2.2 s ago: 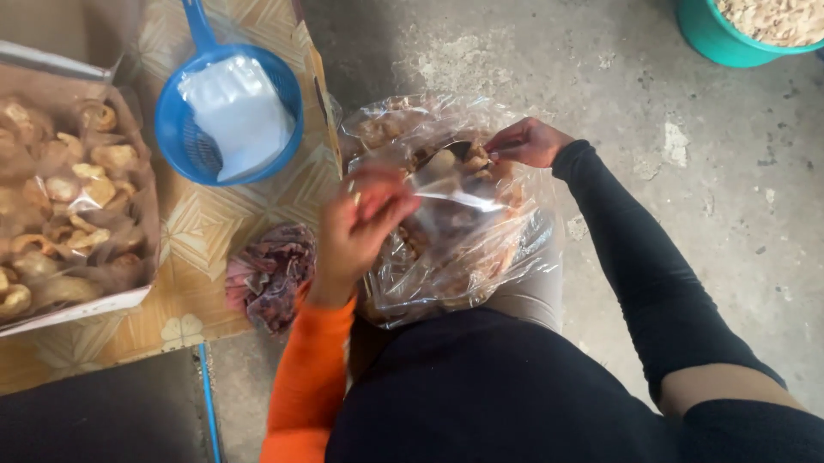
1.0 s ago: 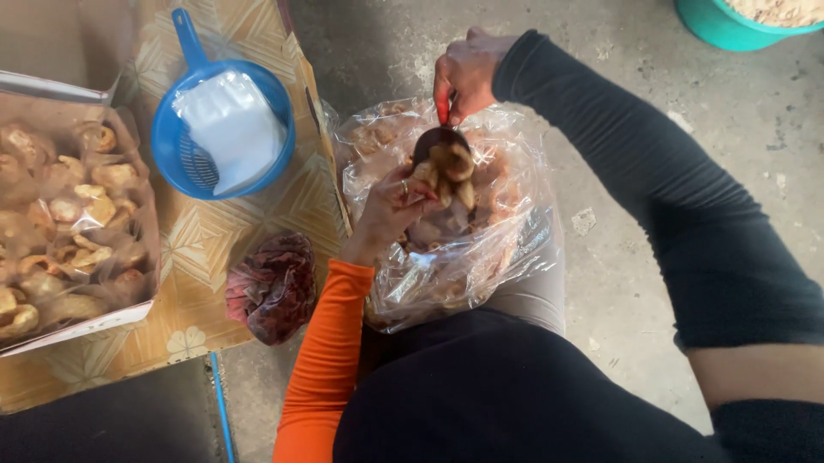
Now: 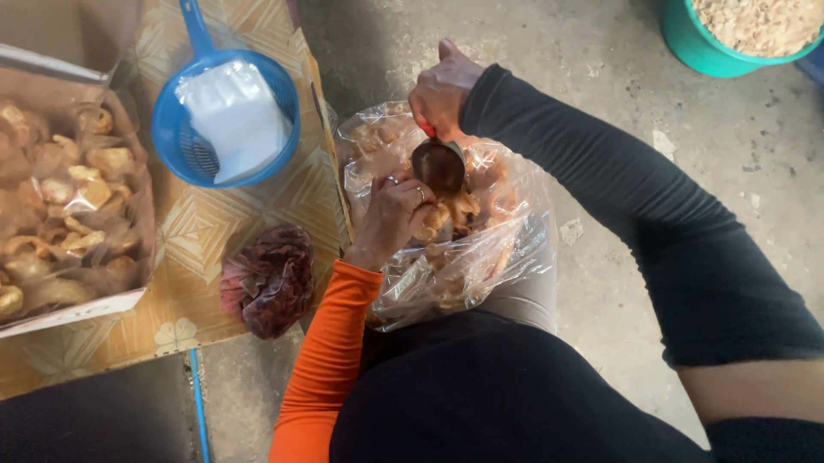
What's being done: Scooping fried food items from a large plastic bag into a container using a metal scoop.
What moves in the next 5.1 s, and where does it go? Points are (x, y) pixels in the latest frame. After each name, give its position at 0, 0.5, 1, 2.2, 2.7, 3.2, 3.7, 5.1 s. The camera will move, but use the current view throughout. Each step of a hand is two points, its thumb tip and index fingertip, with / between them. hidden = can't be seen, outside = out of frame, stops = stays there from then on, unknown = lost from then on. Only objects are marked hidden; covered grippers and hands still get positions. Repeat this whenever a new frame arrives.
metal scoop: (438, 165) (441, 177) (443, 188) stops
small clear plastic pouch: (434, 219) (417, 188) (384, 157) (386, 186) (332, 171) (364, 187) (405, 191) (285, 180)
left hand: (431, 212)/(430, 206) (416, 185)/(414, 185) (402, 187)/(391, 158) (406, 206)/(383, 180) (361, 219)/(348, 167) (403, 238)/(358, 161) (438, 237)/(393, 164) (326, 214)/(296, 152)
right hand: (436, 140)/(425, 121) (444, 180)/(413, 168) (437, 117)/(441, 120) (400, 179)/(397, 178) (401, 228)/(406, 210) (445, 158)/(440, 144) (403, 176)/(403, 165) (281, 144)/(268, 117)

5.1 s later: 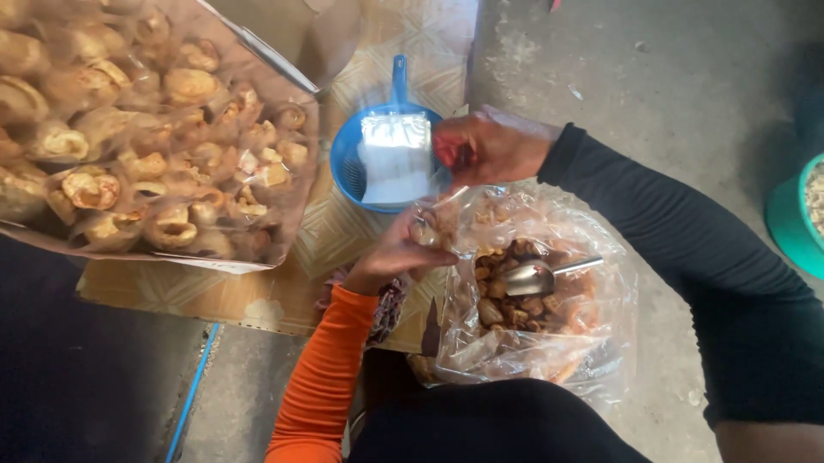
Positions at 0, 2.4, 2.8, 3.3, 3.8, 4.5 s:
small clear plastic pouch: (434, 221) outside outside hidden hidden hidden
cardboard box of packed snacks: (148, 135) (148, 135) (148, 135) (148, 135) (148, 135) (74, 103)
left hand: (457, 263)/(452, 203) outside/(28, 5) outside/(2, 6) outside unknown
right hand: (445, 192)/(444, 168) outside outside unknown

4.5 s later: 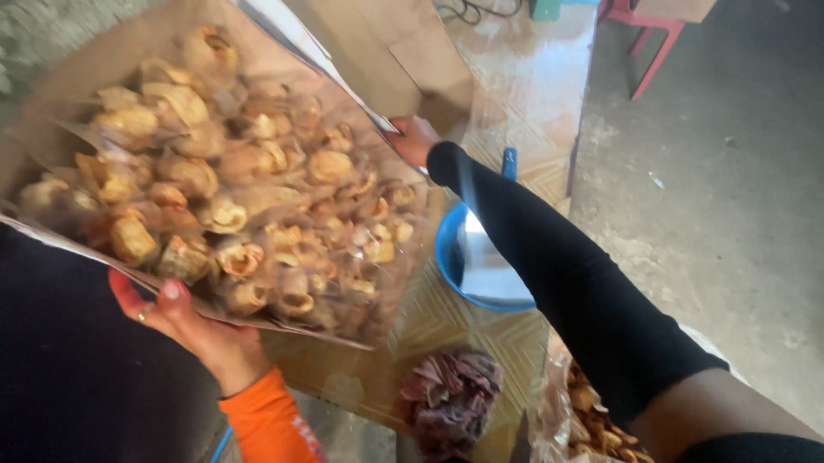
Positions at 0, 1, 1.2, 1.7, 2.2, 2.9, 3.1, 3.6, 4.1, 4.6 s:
metal scoop: (607, 409) (607, 409) (607, 409) (607, 409) (607, 409) (619, 390) (620, 388) (614, 383) (570, 374) (603, 379)
small clear plastic pouch: hidden hidden hidden hidden hidden hidden hidden (513, 272) (535, 262) (580, 306)
cardboard box of packed snacks: (225, 180) (348, 63) (349, 65) (420, 140) stops
cardboard box marked 5672 9045: (393, 58) (759, 70) (709, 115) (214, 241) (212, 253) (406, 273) stops
left hand: (170, 288)/(119, 269) (317, 61)/(260, 67) (315, 55)/(253, 70) (141, 333)/(100, 284) (196, 314)/(116, 289) (213, 274)/(141, 318) (502, 296)/(485, 257) (492, 309)/(500, 297) (519, 245)/(513, 246) (600, 252)/(585, 265)
right hand: (384, 129)/(391, 139) outside (816, 186)/(803, 251) (368, 326)/(371, 329) (308, 376)/(288, 344) (650, 395)/(635, 361) (651, 387)/(655, 376) (626, 391)/(627, 388) (585, 375)/(585, 367) (573, 422)/(576, 418)

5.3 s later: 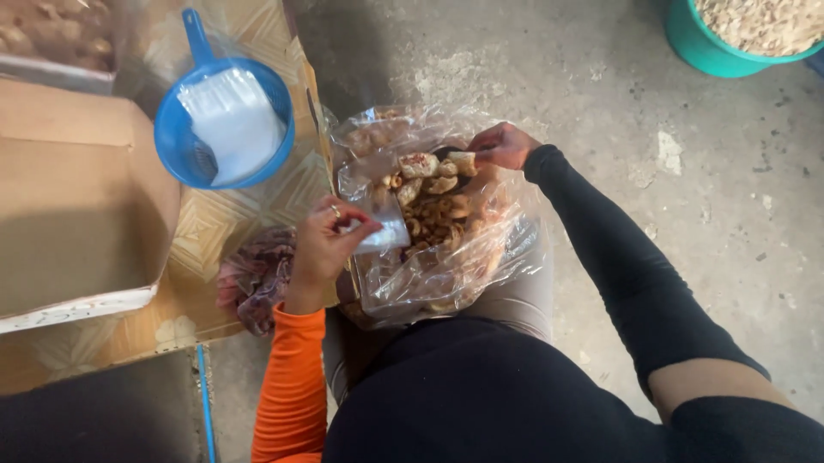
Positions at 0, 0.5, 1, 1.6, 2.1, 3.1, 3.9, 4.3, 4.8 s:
metal scoop: (444, 167) (450, 128) (426, 140) (411, 144) (407, 156) (399, 183) stops
small clear plastic pouch: (380, 221) (418, 206) (412, 203) (404, 212) (403, 214) (388, 193) (399, 187) (416, 223) (417, 223)
left hand: (382, 225)/(372, 221) (426, 212)/(422, 201) (420, 195)/(415, 191) (416, 214)/(414, 208) (412, 211)/(416, 205) (402, 265)/(389, 185) (428, 249)/(406, 179) (422, 232)/(434, 204) (417, 239)/(454, 209)
right hand: (475, 160)/(467, 151) (472, 114)/(470, 109) (435, 117)/(434, 107) (427, 123)/(440, 114) (435, 206)/(422, 174) (430, 153)/(436, 161) (438, 159)/(430, 150) (465, 220)/(435, 207) (440, 207)/(433, 210)

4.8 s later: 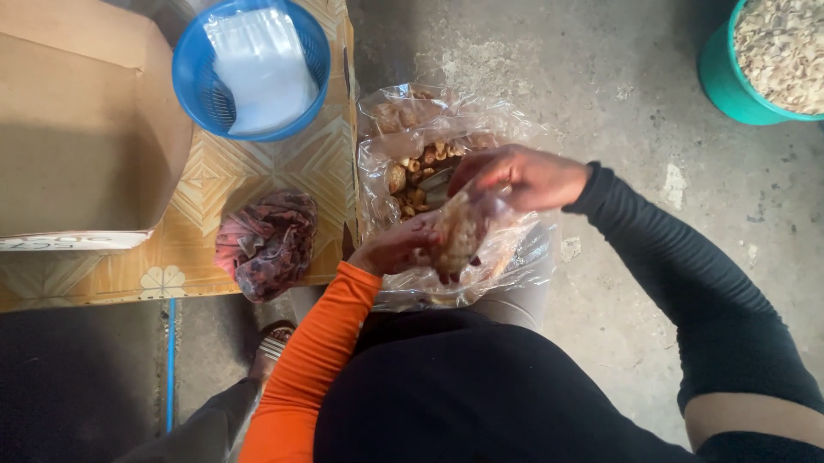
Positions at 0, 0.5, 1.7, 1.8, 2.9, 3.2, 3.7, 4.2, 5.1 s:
metal scoop: (439, 184) (439, 184) (442, 190) (447, 191) (430, 188) (444, 117) (459, 184) (494, 138) (494, 138)
large plastic bag of fried food: (455, 199) (455, 199) (455, 199) (455, 199) (465, 194) (466, 197) (472, 197) (449, 194) (479, 193)
small clear plastic pouch: (461, 231) (447, 220) (166, 87) (137, 73) stops
left hand: (441, 240)/(480, 214) (468, 251)/(468, 228) (139, 58)/(121, 50) (102, 26)/outside (417, 51)/(413, 51) (415, 55)/(415, 55) (438, 108)/(402, 67) (404, 173)/(366, 141) (401, 136)/(397, 145)
right hand: (473, 212)/(464, 213) (458, 218)/(466, 214) (477, 188)/(463, 167) (467, 201)/(475, 181) (438, 206)/(439, 210) (460, 153)/(462, 127) (479, 218)/(481, 214) (474, 163)/(492, 113) (494, 118)/(495, 90)

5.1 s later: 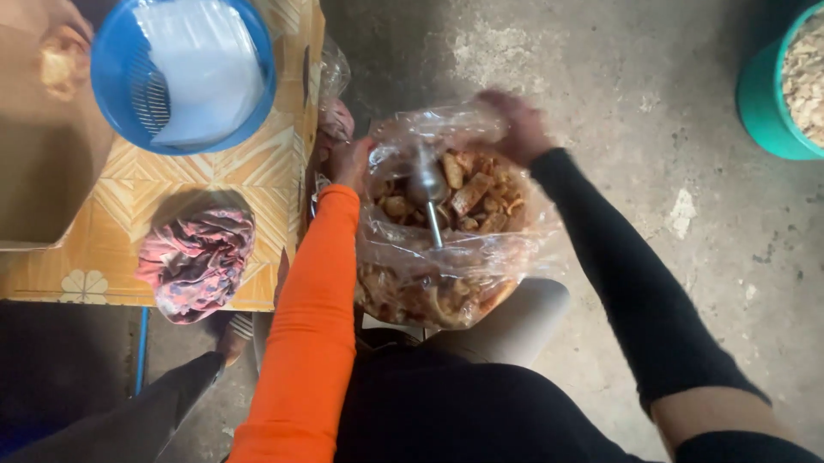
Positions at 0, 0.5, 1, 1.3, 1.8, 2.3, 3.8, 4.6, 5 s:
large plastic bag of fried food: (451, 216) (441, 211) (462, 208) (462, 215) (426, 226) (423, 223) (403, 236) stops
pink patterned cloth: (197, 261) (197, 261) (197, 261) (197, 261) (197, 261) (197, 261) (446, 179) (525, 132) (497, 128)
left hand: (374, 142)/(369, 151) (390, 274)/(392, 264) (389, 257)/(366, 248) (354, 250)/(354, 253) (321, 274)/(334, 273) (403, 183)/(391, 165) (431, 158)/(449, 141) (532, 124)/(521, 127) (487, 143)/(491, 134)
right hand: (480, 132)/(485, 101) (505, 109)/(501, 109) (507, 206)/(514, 215) (543, 282)/(546, 301) (522, 287)/(517, 281) (469, 203)/(472, 196) (434, 188)/(401, 171) (563, 123)/(537, 119) (512, 104)/(494, 131)

